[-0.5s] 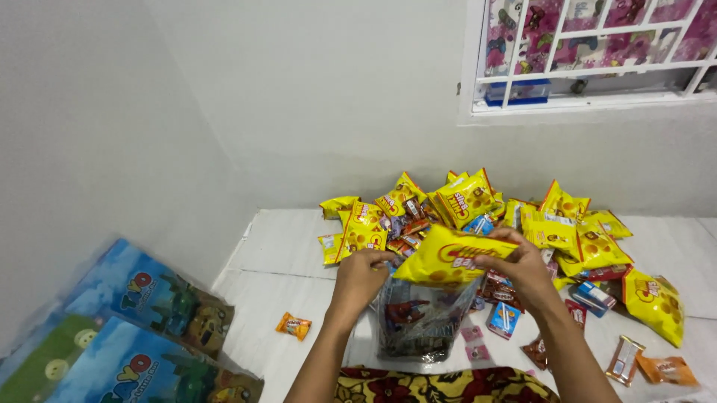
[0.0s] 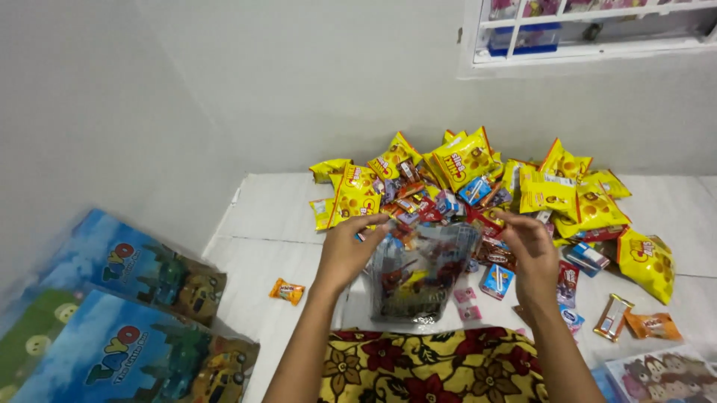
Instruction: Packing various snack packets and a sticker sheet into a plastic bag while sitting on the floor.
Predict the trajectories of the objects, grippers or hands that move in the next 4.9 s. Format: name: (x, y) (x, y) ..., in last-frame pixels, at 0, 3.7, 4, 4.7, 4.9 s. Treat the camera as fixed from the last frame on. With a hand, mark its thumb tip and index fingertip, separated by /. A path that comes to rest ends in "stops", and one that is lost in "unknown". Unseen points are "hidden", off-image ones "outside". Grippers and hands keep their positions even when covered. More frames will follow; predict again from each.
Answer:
Spider-Man plastic bag: (417, 274) hidden hidden hidden (168, 267)
Disney Tsum Tsum plastic bag: (667, 378) (667, 378) outside outside (650, 344)
right hand: (502, 235)/(507, 225) outside outside outside (610, 369)/(611, 366)

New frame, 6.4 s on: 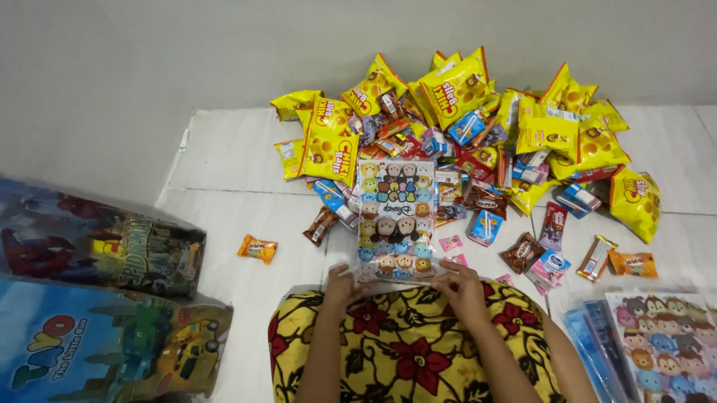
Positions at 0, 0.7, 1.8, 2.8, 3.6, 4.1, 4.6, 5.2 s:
pink and blue milk carton: (548, 269) (548, 269) (538, 279) (394, 277) (409, 272) stops
brown chocolate snack packet: (522, 252) (522, 252) (522, 252) (522, 252) (522, 252) (526, 250) (496, 252) (389, 267)
left hand: (353, 278)/(345, 267) (393, 279)/(391, 281) (370, 285)/(377, 262) (361, 280)/(371, 260) (365, 283)/(377, 265) (367, 278)/(376, 263) (348, 270)/(351, 256) (349, 273)/(352, 257)
right hand: (430, 283)/(431, 282) (428, 287)/(433, 284) (529, 286)/(556, 269) (399, 291)/(396, 267) (469, 268)/(464, 254) (485, 265)/(504, 244) (492, 254)/(497, 246) (395, 272)/(395, 258)

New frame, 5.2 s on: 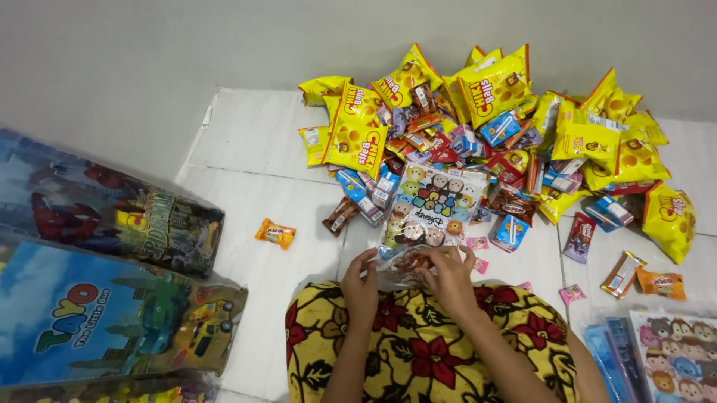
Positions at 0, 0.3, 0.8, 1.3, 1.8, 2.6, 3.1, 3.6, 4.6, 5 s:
brown chocolate snack packet: (412, 264) (404, 272) (406, 279) (406, 279) (406, 279) (406, 279) hidden hidden hidden hidden
gold wafer bar: (623, 274) (623, 274) (623, 274) (623, 274) (616, 273) (520, 260) (400, 288) (400, 289) (404, 283) (404, 283)
right hand: (417, 269)/(419, 255) (412, 268)/(408, 255) (529, 276)/(534, 265) (561, 296)/(575, 280) (543, 310)/(588, 276) (535, 278)/(540, 277) (406, 282)/(401, 272) (410, 281)/(403, 268) (494, 260)/(502, 239) (500, 268)/(502, 243)

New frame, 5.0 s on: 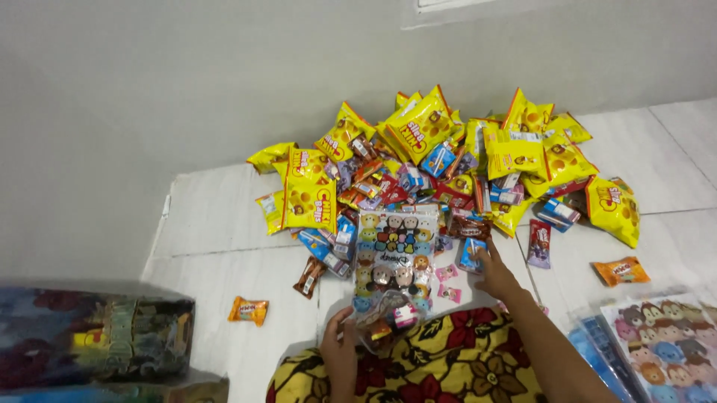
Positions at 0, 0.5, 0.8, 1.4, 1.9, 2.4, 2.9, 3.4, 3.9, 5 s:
red snack bar: hidden (479, 240) (496, 247) (502, 250) (511, 262) (411, 300) (366, 336) (371, 332) (371, 332) hidden
right hand: (477, 287)/(472, 263) (477, 289)/(473, 250) (515, 256)/(509, 246) (495, 278)/(500, 251) (535, 275)/(535, 279) (426, 296)/(419, 293) (367, 332)/(363, 332) (449, 316)/(435, 301) (478, 294)/(479, 267) (474, 286)/(477, 235)

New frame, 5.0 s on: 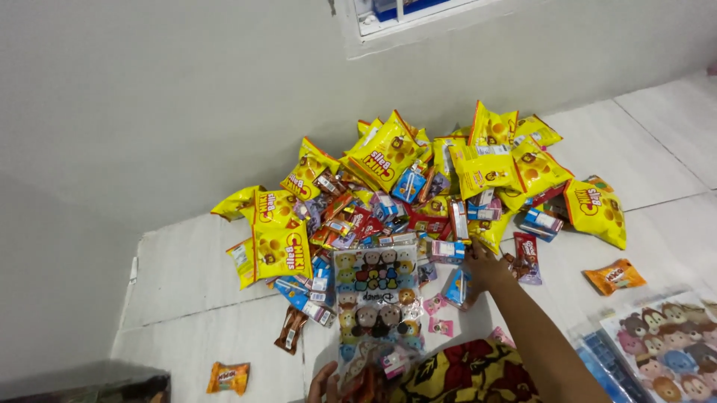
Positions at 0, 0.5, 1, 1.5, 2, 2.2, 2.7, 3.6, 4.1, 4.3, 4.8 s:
Disney Tsum Tsum plastic bag: (378, 313) (378, 311) (379, 309) (378, 310) (379, 313) (378, 309) (379, 309) (378, 304) (374, 307) (373, 330) (364, 359)
small pink candy packet: (502, 337) (502, 337) (502, 337) (535, 330) (432, 360) (358, 397) hidden hidden hidden hidden hidden
right hand: (468, 309)/(464, 253) (466, 301)/(467, 253) (465, 307)/(480, 273) (534, 326)/(537, 316) (453, 341)/(444, 326) (383, 363)/(375, 356) (429, 328)/(421, 319) (421, 344)/(420, 341) (426, 333)/(426, 333) (428, 332)/(429, 331) (430, 304)/(430, 303)

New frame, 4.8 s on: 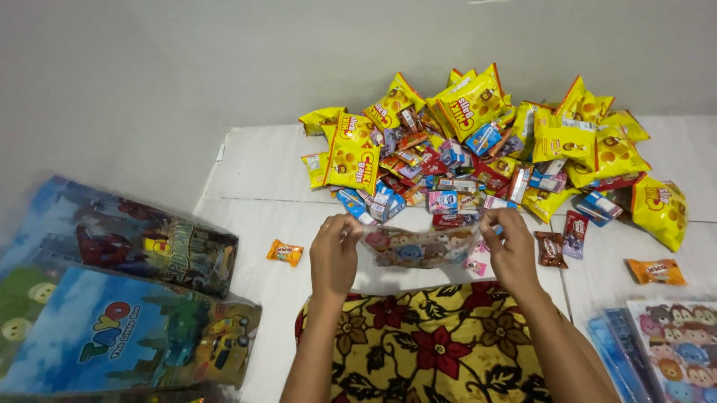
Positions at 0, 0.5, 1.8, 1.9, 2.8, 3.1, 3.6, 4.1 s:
Disney Tsum Tsum plastic bag: (418, 246) (429, 237) (388, 220) (381, 211) (378, 232) (389, 239) (390, 242) (381, 240)
left hand: (362, 228)/(359, 231) (357, 210)/(353, 215) (389, 259)/(380, 245) (387, 260)/(378, 245) (399, 285)/(395, 291) (409, 291)/(402, 279) (402, 288)/(396, 268) (398, 279)/(387, 265)
right hand: (483, 224)/(483, 223) (501, 204)/(500, 203) (433, 288)/(443, 258) (438, 290)/(443, 260) (438, 280)/(454, 261) (437, 283)/(440, 285) (427, 287)/(429, 268) (442, 258)/(432, 259)

